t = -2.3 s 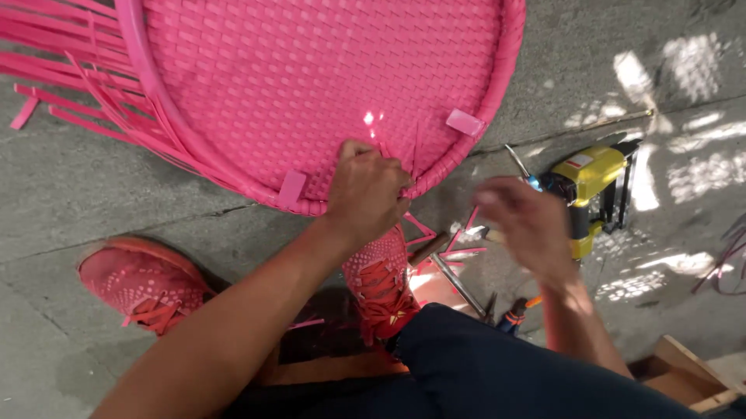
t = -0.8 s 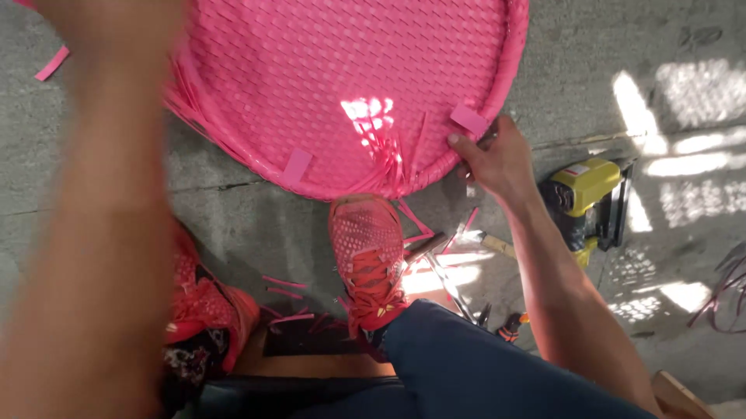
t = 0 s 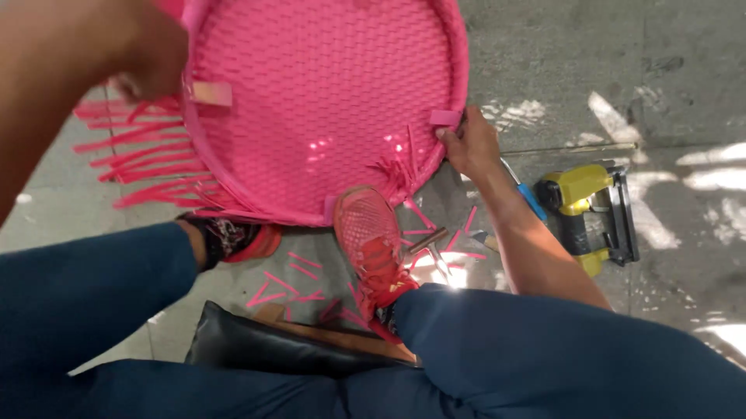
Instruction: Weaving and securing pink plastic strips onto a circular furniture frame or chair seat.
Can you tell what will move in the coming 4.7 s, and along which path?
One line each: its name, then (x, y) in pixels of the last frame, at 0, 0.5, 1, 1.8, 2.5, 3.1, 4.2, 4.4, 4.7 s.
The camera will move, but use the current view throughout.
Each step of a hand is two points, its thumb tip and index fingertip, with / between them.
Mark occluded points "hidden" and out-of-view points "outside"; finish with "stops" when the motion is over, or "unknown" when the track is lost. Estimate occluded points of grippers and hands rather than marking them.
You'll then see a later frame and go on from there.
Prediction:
round pink woven frame: (326, 87) (285, 96) (294, 99) (298, 114) (284, 132) (292, 132) (319, 89) (319, 99) (319, 122)
yellow pneumatic staple gun: (586, 213) (586, 213) (586, 213) (586, 213) (586, 213) (586, 213) (552, 167) (491, 207) (357, 184)
orange air hose: (521, 281) (521, 281) (521, 281) (521, 281) hidden hidden hidden hidden (497, 313)
right hand: (440, 133)/(459, 117) (428, 161)/(436, 158) (409, 191)/(406, 194) (420, 177)/(428, 172) (399, 172)/(398, 166) (393, 164)/(394, 157) (549, 178)/(590, 118) (490, 188)/(512, 124) (371, 162)/(382, 103)

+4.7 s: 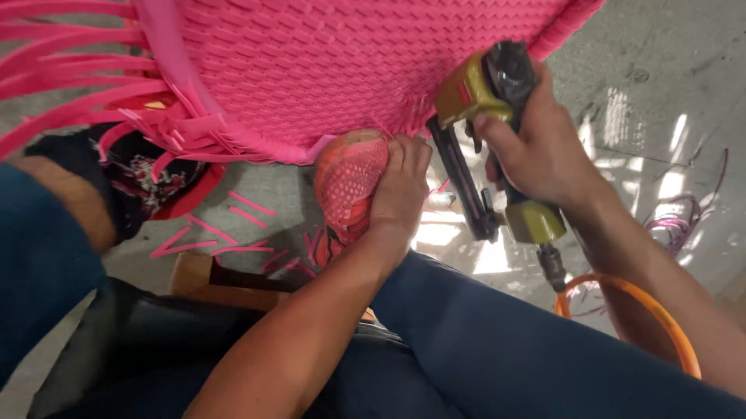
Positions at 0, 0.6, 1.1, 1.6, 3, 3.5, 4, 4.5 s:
round pink woven frame: (356, 47) (364, 57) (370, 56) (357, 48) outside outside outside outside
yellow pneumatic staple gun: (495, 140) (479, 133) (480, 129) (485, 119) hidden (633, 136) (567, 100) (567, 100)
orange air hose: (635, 300) (612, 267) (614, 265) (640, 261) hidden (735, 277) (584, 229) (584, 229)
knife with pale wooden handle: (476, 226) (476, 226) (476, 226) (476, 226) (476, 226) (476, 226) (496, 216) (491, 191)
left hand: (411, 183)/(411, 145) (413, 178)/(421, 134) (413, 177)/(418, 137) (417, 181)/(418, 143) (460, 38)/(474, 26) outside (364, 1)/(400, 23) (428, 101)/(422, 100)
right hand: (483, 121)/(513, 64) (465, 111)/(494, 56) (465, 108)/(493, 60) (460, 96)/(490, 44) unknown

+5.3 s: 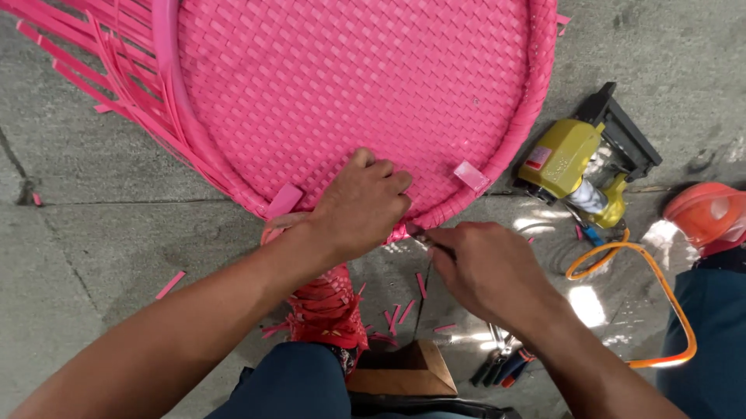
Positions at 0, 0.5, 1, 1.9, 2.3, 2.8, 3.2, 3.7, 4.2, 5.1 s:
round pink woven frame: (359, 72) (359, 72) (359, 72) (359, 72) (390, 72) (357, 50) (385, 66) (381, 73) (386, 74) (382, 81)
knife with pale wooden handle: (431, 240) (431, 234) (415, 228) (429, 301) stops
left hand: (393, 214)/(390, 211) (392, 215)/(389, 212) (386, 216)/(388, 210) (375, 240)/(379, 228) (375, 226)/(382, 207) (411, 217)/(398, 190) (410, 220)/(406, 191) (407, 213)/(401, 188) (410, 217)/(409, 192) (416, 218)/(419, 205)
right hand: (435, 254)/(430, 240) (431, 246)/(426, 235) (423, 242)/(424, 240) (412, 205)/(423, 207) (403, 183)/(405, 184) (412, 166)/(423, 154) (427, 170)/(430, 143) (420, 165)/(431, 135) (428, 177)/(424, 163) (459, 167)/(460, 167)

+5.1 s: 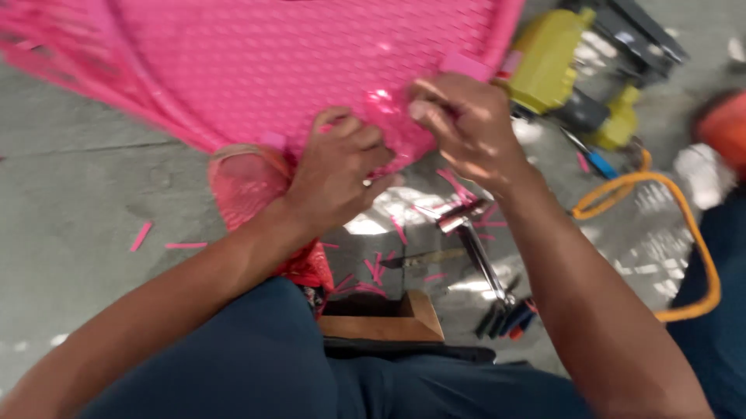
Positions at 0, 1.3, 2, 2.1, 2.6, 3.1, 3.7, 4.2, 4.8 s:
round pink woven frame: (315, 41) (301, 39) (290, 45) (286, 42) (295, 31) (297, 46) (304, 56) (303, 57) (321, 59)
blue-handled awl: (594, 159) (408, 184) (393, 183) (391, 183) (388, 182) (419, 157) (387, 126) (448, 198) (468, 191)
left hand: (391, 179)/(390, 165) (383, 163)/(382, 154) (383, 181)/(373, 160) (385, 178)/(370, 158) (384, 169)/(372, 159) (382, 175)/(369, 167) (387, 180)/(375, 173) (390, 155)/(379, 154) (387, 192)/(385, 184)
right hand: (415, 113)/(419, 111) (404, 188)/(390, 182) (384, 189)/(375, 182) (384, 187)/(376, 179) (388, 180)/(378, 176) (403, 163)/(411, 162) (387, 146)/(396, 146) (433, 198)/(440, 193) (423, 177)/(425, 166)

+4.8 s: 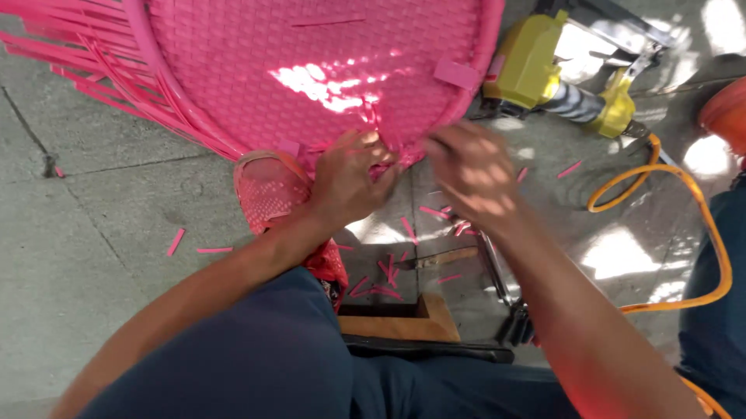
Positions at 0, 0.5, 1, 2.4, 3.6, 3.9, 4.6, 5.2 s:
round pink woven frame: (317, 41) (282, 43) (275, 57) (283, 48) (277, 67) (265, 63) (239, 51) (248, 53)
yellow pneumatic staple gun: (569, 72) (569, 72) (569, 72) (569, 72) (569, 72) (569, 72) outside (373, 88)
orange air hose: (699, 221) (699, 221) (699, 221) (699, 221) (699, 221) (699, 221) (636, 233) (355, 272)
blue-handled awl: (479, 157) (498, 147) (498, 147) (467, 168) (406, 236) (390, 208) (408, 224) (408, 224)
left hand: (398, 168)/(395, 160) (386, 140)/(378, 138) (376, 151)/(370, 142) (366, 154)/(370, 152) (373, 171)/(369, 164) (370, 170)/(367, 164) (373, 160)/(360, 149) (378, 159)/(365, 155)
right hand: (431, 145)/(432, 135) (379, 92)/(382, 58) (363, 110)/(370, 51) (465, 178)/(467, 164) (389, 178)/(382, 187) (392, 195)/(394, 204) (509, 23)/outside (316, 103)/(255, 28)

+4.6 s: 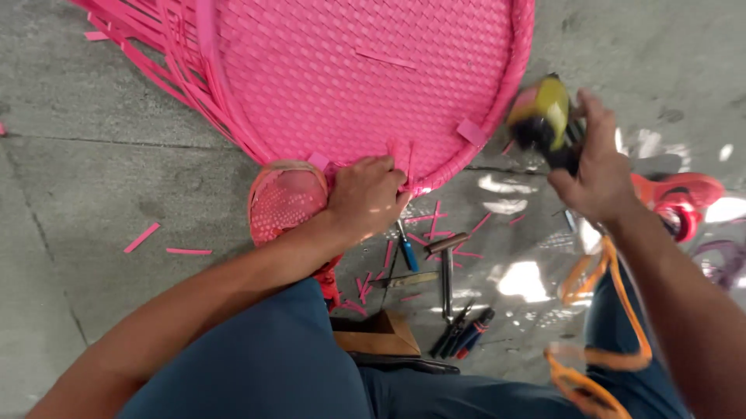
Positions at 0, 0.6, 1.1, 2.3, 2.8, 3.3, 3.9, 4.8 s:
round pink woven frame: (367, 52) (368, 58) (371, 64) (397, 57) (370, 100) (357, 118) (362, 122) (367, 107)
yellow pneumatic staple gun: (550, 126) (471, 153) (464, 162) (604, 187) (562, 218) stops
orange air hose: (618, 326) (638, 275) (607, 292) (617, 417) (530, 356) stops
knife with pale wooden handle: (404, 279) (404, 279) (404, 279) (404, 279) (426, 315) (435, 255) (429, 235) (398, 320)
small metal hammer: (446, 270) (446, 270) (446, 270) (446, 270) (446, 270) (446, 270) (446, 270) (465, 278)
left hand: (410, 196)/(402, 182) (415, 198)/(400, 189) (413, 200)/(402, 194) (432, 199)/(431, 191) (417, 176)/(432, 180) (396, 206)/(397, 198) (397, 212)/(392, 205) (391, 233)/(388, 205)
right hand: (550, 169)/(588, 92) (444, 139)/(421, 59) (430, 154)/(388, 78) (589, 236)/(582, 194) (434, 318)/(427, 307) (442, 258)/(430, 241) (438, 235)/(423, 230) (458, 284)/(466, 262)

